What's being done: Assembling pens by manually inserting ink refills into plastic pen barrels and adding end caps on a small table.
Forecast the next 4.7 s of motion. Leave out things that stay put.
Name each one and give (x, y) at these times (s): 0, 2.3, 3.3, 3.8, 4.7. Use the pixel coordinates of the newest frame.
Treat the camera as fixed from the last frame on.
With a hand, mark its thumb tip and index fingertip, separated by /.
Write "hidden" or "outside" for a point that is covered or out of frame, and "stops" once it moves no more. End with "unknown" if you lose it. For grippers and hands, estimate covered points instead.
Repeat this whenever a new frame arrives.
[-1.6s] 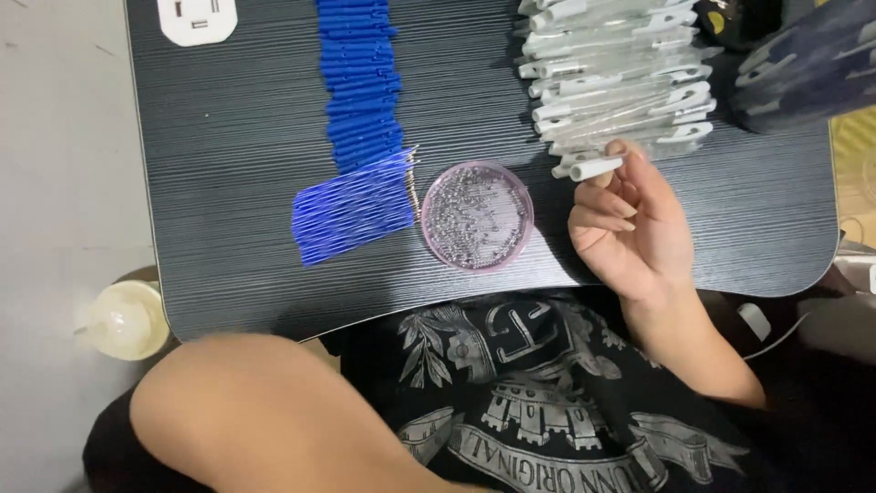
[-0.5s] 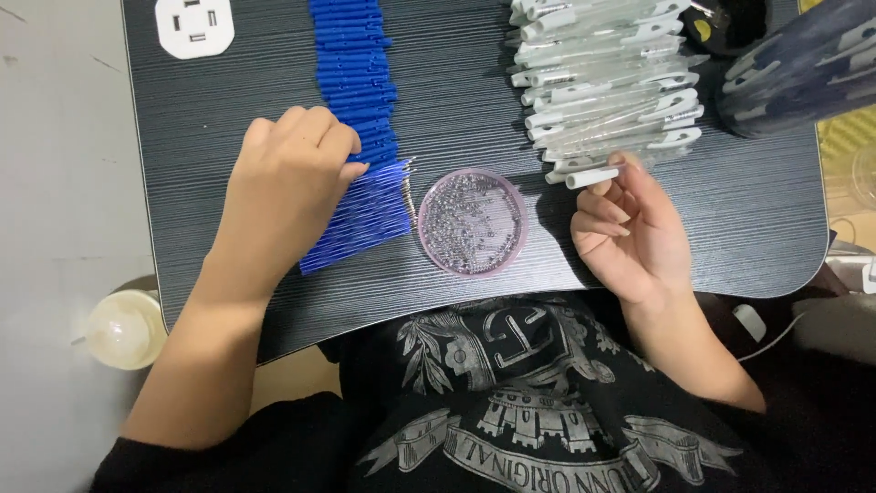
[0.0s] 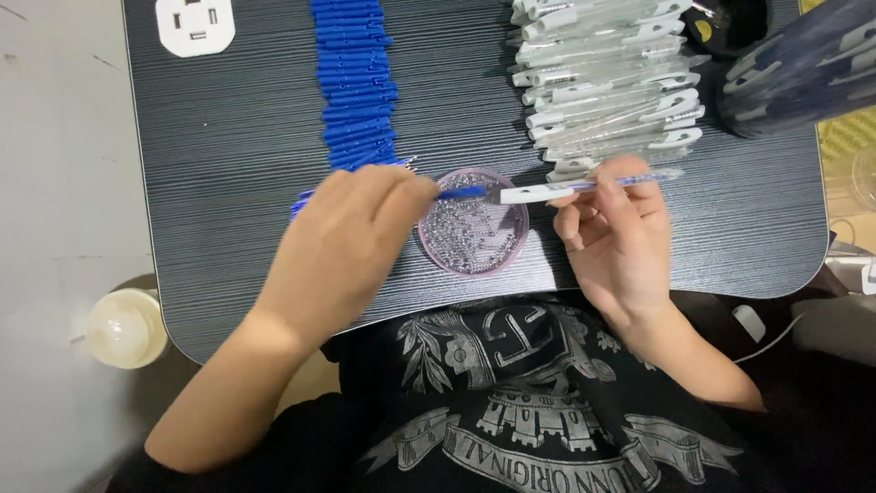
clear pen barrel with white clip: hidden (613, 164) (583, 203) (594, 221) (540, 233)
left hand: (420, 215)/(431, 184) (370, 251)/(389, 241) (464, 262)/(456, 258) (476, 225)/(487, 210) (494, 256)/(498, 239)
right hand: (606, 183)/(608, 183) outside/(853, 99) (582, 230)/(574, 150) (608, 238)/(616, 215) (556, 239)/(550, 220)

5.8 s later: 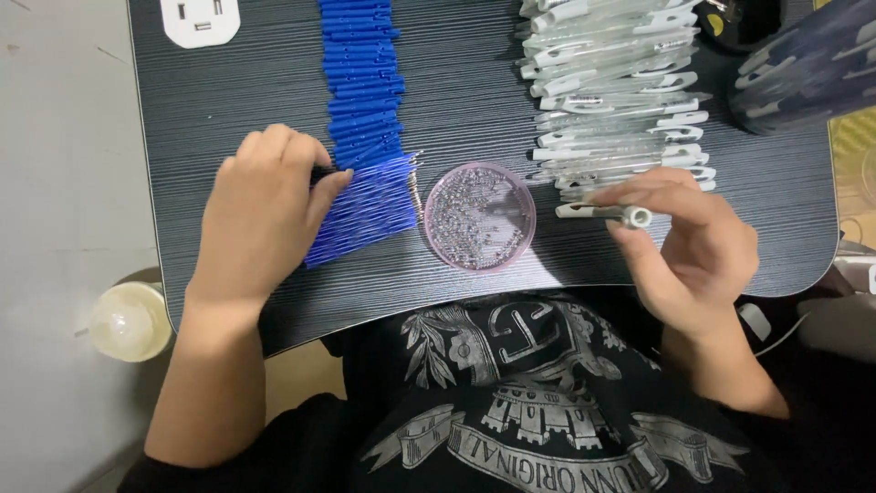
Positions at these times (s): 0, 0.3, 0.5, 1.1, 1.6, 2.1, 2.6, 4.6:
clear pen barrel with white clip: (624, 215) (615, 219) (594, 220) (534, 223) (615, 206) (559, 212) (547, 223) hidden
blue ink refill: (376, 164) (376, 163) (390, 165) (476, 228) hidden hidden hidden hidden
blue pen end cap: hidden hidden hidden hidden (383, 157) (475, 186) (500, 219) hidden
left hand: (340, 177)/(324, 166) (340, 177)/(325, 179) (351, 182)/(334, 180) (477, 258)/(455, 208) (368, 152)/(357, 150) (437, 214)/(454, 172) (455, 238)/(482, 208) (374, 223)/(373, 243)
right hand: (607, 231)/(634, 204) (596, 231)/(621, 207) (587, 226)/(599, 204) (541, 226)/(544, 208) (597, 219)/(625, 192) (560, 224)/(555, 198) (553, 237)/(546, 213) unknown

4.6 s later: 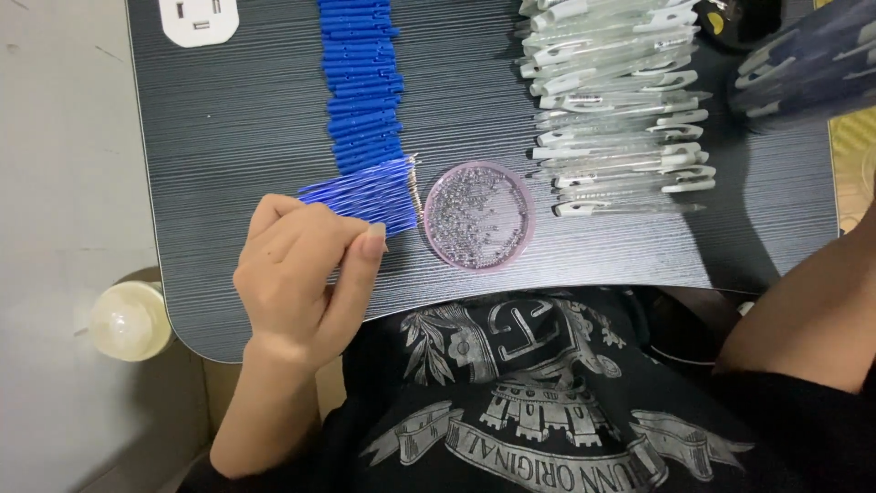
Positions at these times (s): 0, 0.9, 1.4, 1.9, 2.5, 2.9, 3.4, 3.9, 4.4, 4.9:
left hand: (378, 225)/(377, 244) (533, 285)/(515, 285) stops

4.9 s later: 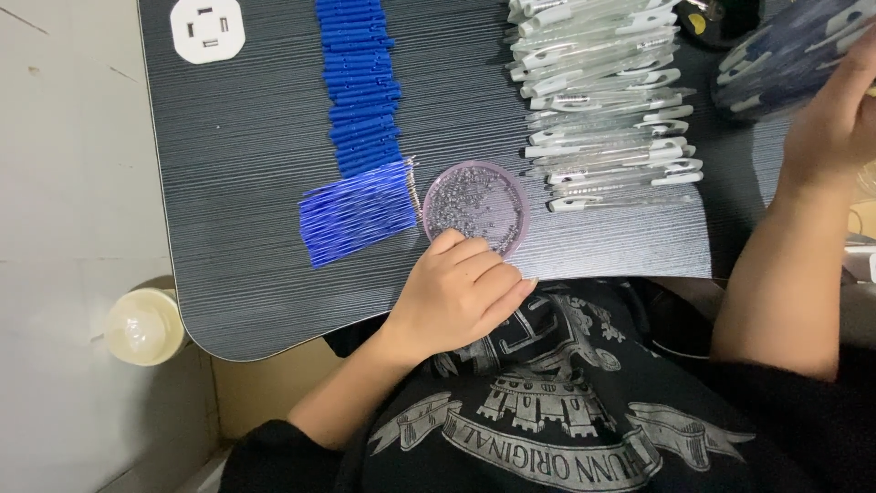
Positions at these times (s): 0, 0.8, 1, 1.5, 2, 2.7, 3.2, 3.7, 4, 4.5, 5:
clear pen barrel with white clip: (619, 201) (619, 201) (619, 201) (619, 201) (619, 201) (591, 229) (557, 203) (536, 229) (623, 210) (611, 209) (552, 192)
blue ink refill: hidden hidden hidden hidden hidden hidden hidden hidden hidden (384, 171) (456, 204)
left hand: (528, 278)/(510, 283) (529, 278)/(512, 285) (531, 278)/(513, 283) (531, 279)/(513, 284) (532, 282)/(514, 287) (486, 213)/(477, 214) (490, 216)/(488, 210) (516, 248)/(502, 214) (397, 192)/(395, 184) (344, 189)/(347, 187) (395, 216)/(406, 199)
right hand: (863, 44)/(838, 28) (870, 43)/(839, 43) (867, 41)/(845, 27) (870, 43)/(839, 39) (841, 79)/(844, 64) (620, 234)/(623, 217) (586, 196)/(583, 185) (561, 230)/(555, 209) (596, 228)/(607, 205) (594, 225)/(602, 205) (577, 192)/(576, 176)

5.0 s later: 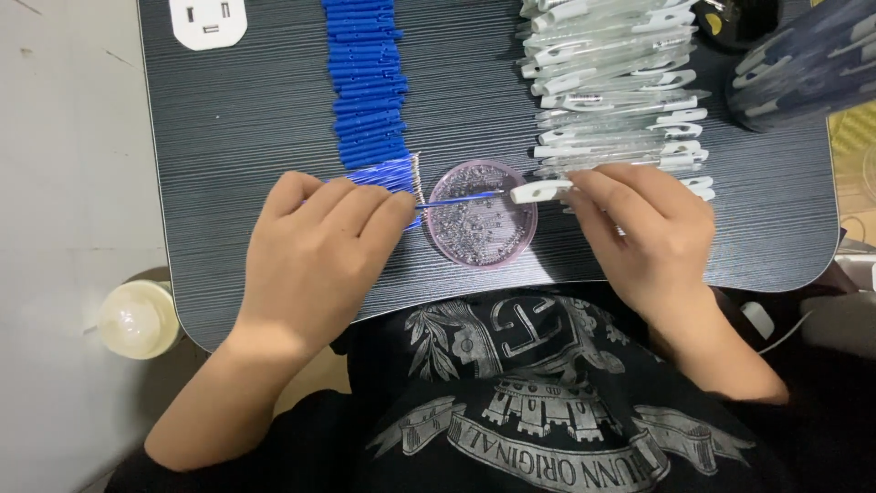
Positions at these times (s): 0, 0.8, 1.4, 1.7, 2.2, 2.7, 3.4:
clear pen barrel with white clip: (556, 189) (558, 181) (550, 198) (616, 188) (608, 194) (553, 203) (545, 208)
blue pen end cap: hidden hidden hidden (387, 155) (386, 157) (468, 193) (483, 208)
left hand: (395, 211)/(407, 194) (410, 209)/(425, 196) (465, 284)/(429, 128) (361, 150)/(354, 149) (356, 150)/(353, 151) (424, 213)/(436, 182) (435, 212)/(457, 205)
right hand: (579, 190)/(579, 174) (583, 182)/(583, 169) (555, 208)/(560, 185) (592, 202)/(594, 179) (587, 209)/(591, 192) (560, 219)/(550, 187) (555, 221)/(550, 190)

